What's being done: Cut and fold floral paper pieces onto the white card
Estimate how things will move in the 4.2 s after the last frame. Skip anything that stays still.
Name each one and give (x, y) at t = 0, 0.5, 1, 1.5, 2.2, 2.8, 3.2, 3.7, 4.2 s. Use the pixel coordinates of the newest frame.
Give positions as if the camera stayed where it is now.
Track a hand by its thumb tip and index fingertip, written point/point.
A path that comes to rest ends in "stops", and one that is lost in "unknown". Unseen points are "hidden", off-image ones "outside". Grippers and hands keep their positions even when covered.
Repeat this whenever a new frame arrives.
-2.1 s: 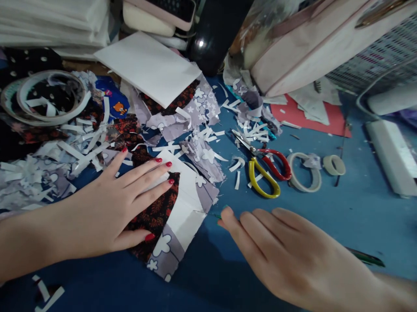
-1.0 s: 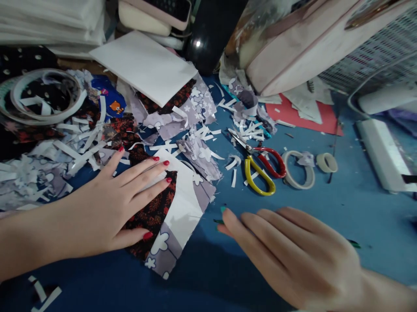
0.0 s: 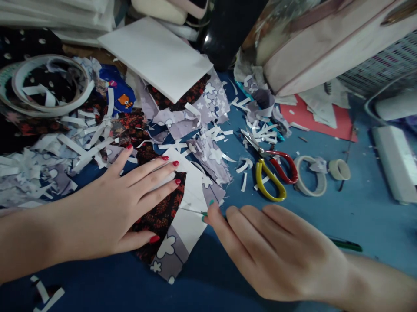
white card with floral patches: (171, 214) (171, 214) (171, 214) (171, 214) (171, 214) (159, 204) (158, 203) (152, 205) (152, 205)
green utility knife: (264, 227) (274, 235) (286, 236) (297, 242) (306, 247) (238, 217) (241, 208) stops
left hand: (160, 233)/(180, 189) (160, 233)/(178, 188) (159, 233)/(178, 189) (159, 231)/(178, 188) (161, 233)/(179, 186) (160, 227)/(168, 172) (163, 230)/(176, 172) (162, 230)/(174, 171) (162, 229)/(163, 175)
right hand: (218, 227)/(209, 214) (227, 234)/(207, 215) (234, 225)/(219, 215) (244, 226)/(231, 216) (257, 235)/(254, 232) (232, 206)/(222, 203) (231, 203)/(229, 206) (232, 204)/(232, 210) (235, 204)/(234, 211)

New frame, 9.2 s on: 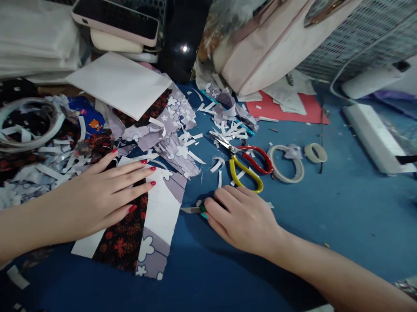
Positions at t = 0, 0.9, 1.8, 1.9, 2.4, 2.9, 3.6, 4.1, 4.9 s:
green utility knife: (217, 208) (217, 209) (210, 208) (211, 208) (209, 209) (207, 209) (206, 215) (210, 209) (216, 211)
left hand: (136, 209)/(157, 189) (135, 208)/(156, 191) (130, 203)/(152, 189) (128, 203)/(154, 189) (133, 208)/(153, 188) (144, 203)/(178, 203) (175, 208)/(170, 210) (147, 191)/(163, 176) (150, 200)/(164, 190)
right hand: (204, 206)/(209, 207) (202, 209)/(207, 210) (199, 206)/(203, 208) (198, 207)/(202, 208) (194, 211)/(199, 210) (192, 215)/(199, 213) (191, 218)/(200, 217) (198, 209)/(203, 209) (204, 214)/(206, 213)

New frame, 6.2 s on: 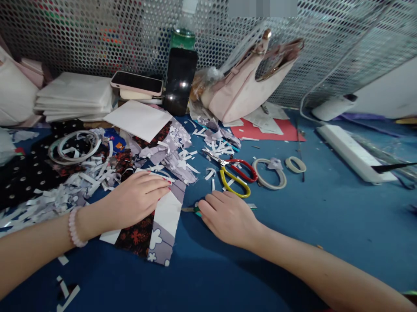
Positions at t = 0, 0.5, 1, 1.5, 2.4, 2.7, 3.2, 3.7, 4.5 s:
green utility knife: (211, 208) (205, 208) (203, 209) (202, 209) (194, 218) (200, 223) (204, 207) (205, 210) (208, 209)
right hand: (200, 206)/(204, 212) (194, 206)/(200, 212) (193, 209)/(179, 206) (195, 206)/(179, 205) (187, 206)/(177, 210) (192, 205)/(182, 208) (195, 209)/(194, 198) (191, 213)/(200, 214) (193, 213)/(203, 213)

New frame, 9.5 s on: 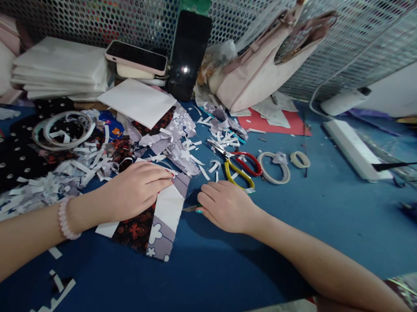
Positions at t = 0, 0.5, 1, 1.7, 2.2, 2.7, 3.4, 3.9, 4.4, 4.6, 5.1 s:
green utility knife: (210, 203) (210, 203) (207, 204) (207, 205) (217, 201) (214, 185) (237, 186) (190, 200) stops
right hand: (194, 204)/(204, 205) (193, 202)/(203, 204) (190, 205)/(198, 204) (186, 207)/(186, 206) (192, 198)/(194, 197) (199, 185)/(195, 169) (225, 189)/(208, 188) (191, 195)/(194, 202) stops

